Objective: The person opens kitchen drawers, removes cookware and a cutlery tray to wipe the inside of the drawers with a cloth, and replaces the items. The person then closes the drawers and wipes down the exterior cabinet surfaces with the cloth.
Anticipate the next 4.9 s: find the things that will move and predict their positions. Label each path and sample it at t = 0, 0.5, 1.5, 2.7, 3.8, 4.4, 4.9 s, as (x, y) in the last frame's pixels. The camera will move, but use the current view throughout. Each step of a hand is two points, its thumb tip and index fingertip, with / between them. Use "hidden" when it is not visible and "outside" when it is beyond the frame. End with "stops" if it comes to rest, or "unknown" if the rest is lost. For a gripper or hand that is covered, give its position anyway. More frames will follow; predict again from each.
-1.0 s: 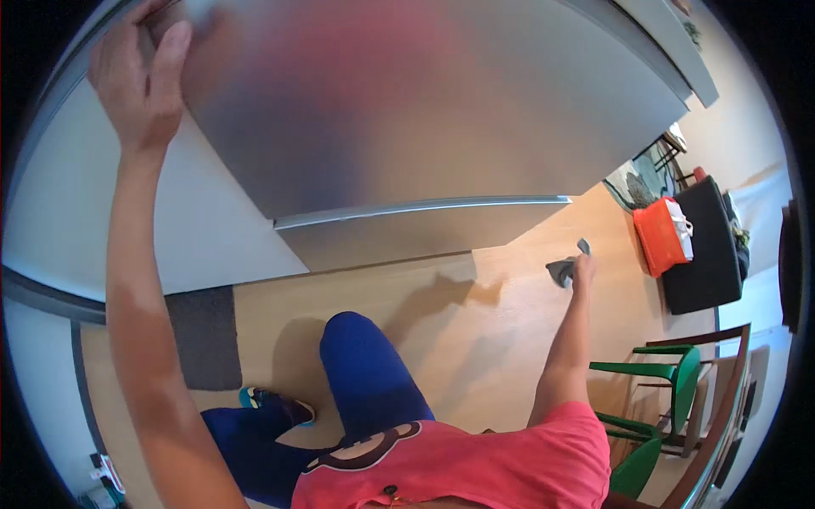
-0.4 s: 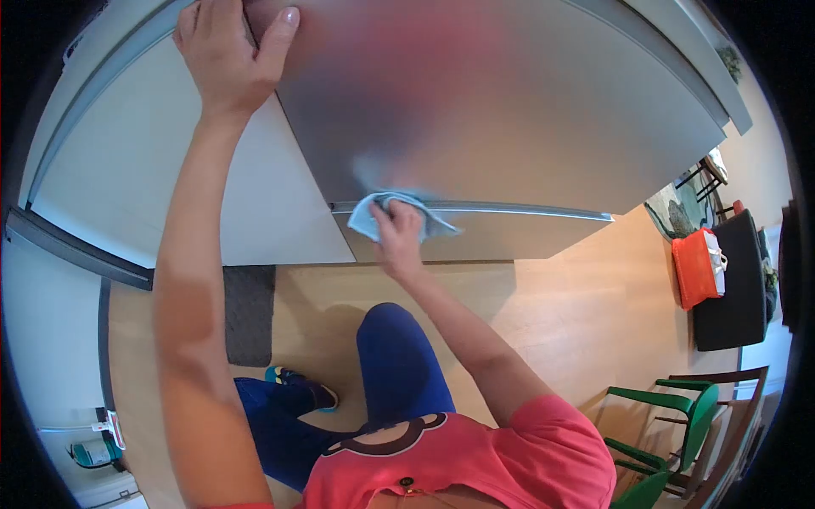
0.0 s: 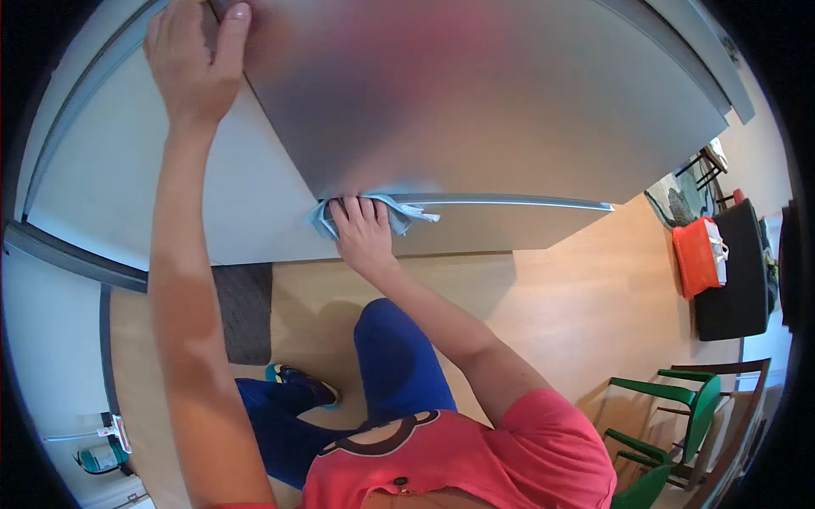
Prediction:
light blue cloth: (372, 213) (516, 209) (562, 180) (458, 254) (551, 245) (555, 218) (590, 224)
left hand: (247, 6)/outside (231, 4)/outside (238, 19)/outside (147, 63)/(158, 15) (174, 55)/(171, 8) (209, 45)/outside (220, 32)/outside
right hand: (343, 231)/(339, 203) (513, 212)/(514, 190) (536, 182)/(566, 174) (465, 250)/(454, 244) (550, 238)/(545, 232) (533, 212)/(551, 217) (583, 212)/(593, 210)

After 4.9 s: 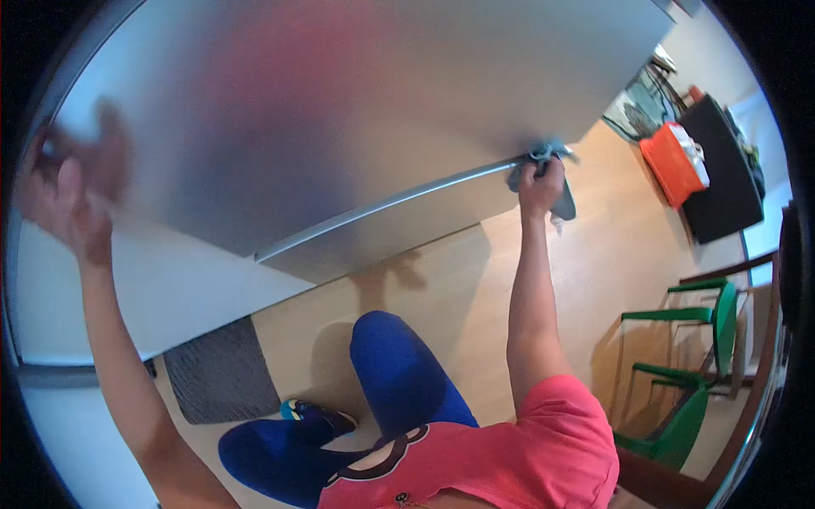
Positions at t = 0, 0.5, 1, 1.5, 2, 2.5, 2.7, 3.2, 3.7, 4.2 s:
light blue cloth: (548, 172) (297, 260) (291, 266) (320, 260) (287, 283) (361, 245) (269, 292) (481, 206) (587, 154) (528, 118)
left hand: (65, 160)/(51, 125) (77, 150)/(43, 134) stops
right hand: (536, 161)/(546, 155) (311, 255)/(297, 243) (275, 274)/(264, 249) (273, 275)/(254, 256) (287, 257)/(272, 244) (300, 256)/(284, 241) (269, 268)/(257, 252) (495, 178)/(487, 159) (608, 145)/(602, 135) (544, 86)/(579, 75)

